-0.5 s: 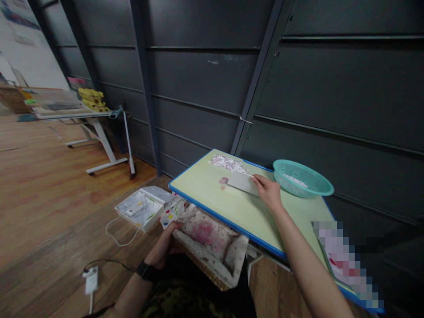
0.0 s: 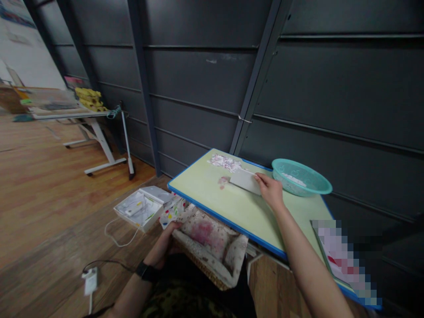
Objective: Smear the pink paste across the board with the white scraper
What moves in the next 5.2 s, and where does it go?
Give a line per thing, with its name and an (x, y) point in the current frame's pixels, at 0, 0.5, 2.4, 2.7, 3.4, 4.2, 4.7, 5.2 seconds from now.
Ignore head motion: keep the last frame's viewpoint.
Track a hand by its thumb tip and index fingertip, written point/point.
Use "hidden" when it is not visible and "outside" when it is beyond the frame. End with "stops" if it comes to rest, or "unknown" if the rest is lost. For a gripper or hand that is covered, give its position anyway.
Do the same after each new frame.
white plastic scraper: (246, 181) (242, 183) (246, 192) (243, 193) (235, 200) (246, 187) (249, 194) (251, 193)
right hand: (254, 175)/(250, 177) (250, 177)/(247, 179) (252, 182)/(251, 186) (249, 185)/(248, 190) (240, 194)/(245, 196) (253, 177)/(252, 182) (255, 183)/(254, 187) (255, 183)/(254, 187)

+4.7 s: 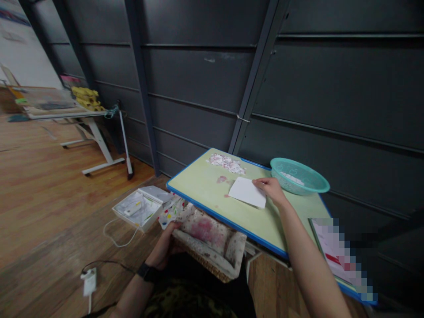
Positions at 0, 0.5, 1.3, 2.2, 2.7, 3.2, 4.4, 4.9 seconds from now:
white plastic scraper: (248, 193) (249, 192) (230, 200) (243, 180) (251, 179) (246, 186) (248, 195) (234, 207)
right hand: (254, 182)/(253, 186) (254, 182)/(253, 186) (237, 191)/(238, 194) (250, 177)/(249, 179) (259, 175)/(259, 178) (253, 186)/(253, 186) (252, 189)/(258, 194) (239, 202)/(247, 204)

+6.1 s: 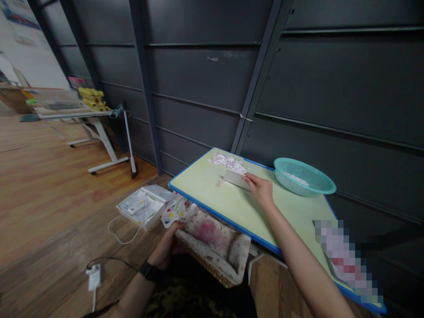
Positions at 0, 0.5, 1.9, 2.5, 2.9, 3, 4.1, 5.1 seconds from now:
white plastic scraper: (238, 180) (230, 182) (232, 191) (231, 194) (230, 192) (228, 195) (223, 179) (243, 191)
fabric-lined wicker basket: (212, 240) (209, 239) (209, 240) (209, 242) (209, 241) (209, 242) (212, 242) (196, 237)
left hand: (183, 223)/(186, 221) (179, 221)/(183, 223) (180, 221)/(184, 225) (180, 221)/(184, 225) (180, 221)/(185, 225) (180, 221)/(184, 225) (182, 222)/(184, 221) (169, 218)/(171, 220)
right hand: (244, 176)/(241, 176) (237, 179)/(233, 179) (238, 181)/(237, 185) (237, 182)/(236, 186) (235, 183)/(235, 187) (233, 186)/(233, 190) (231, 182)/(226, 180) (252, 190)/(247, 191)

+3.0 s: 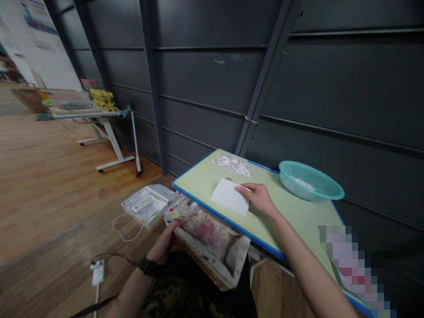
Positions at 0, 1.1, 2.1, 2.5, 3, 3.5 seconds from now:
white plastic scraper: (231, 197) (226, 180) (246, 193) (249, 198) (240, 180) (237, 189)
fabric-lined wicker basket: (211, 243) (213, 244) (197, 237) (193, 227) (194, 229) (198, 232)
left hand: (182, 221)/(186, 225) (184, 222)/(186, 221) (172, 218)/(173, 220) (167, 214)/(169, 217) (169, 213)/(169, 217) (173, 215)/(175, 217)
right hand: (236, 188)/(236, 192) (234, 184)/(229, 182) (256, 193)/(250, 193) (258, 199)/(259, 202) (247, 177)/(248, 179) (243, 186)/(243, 187)

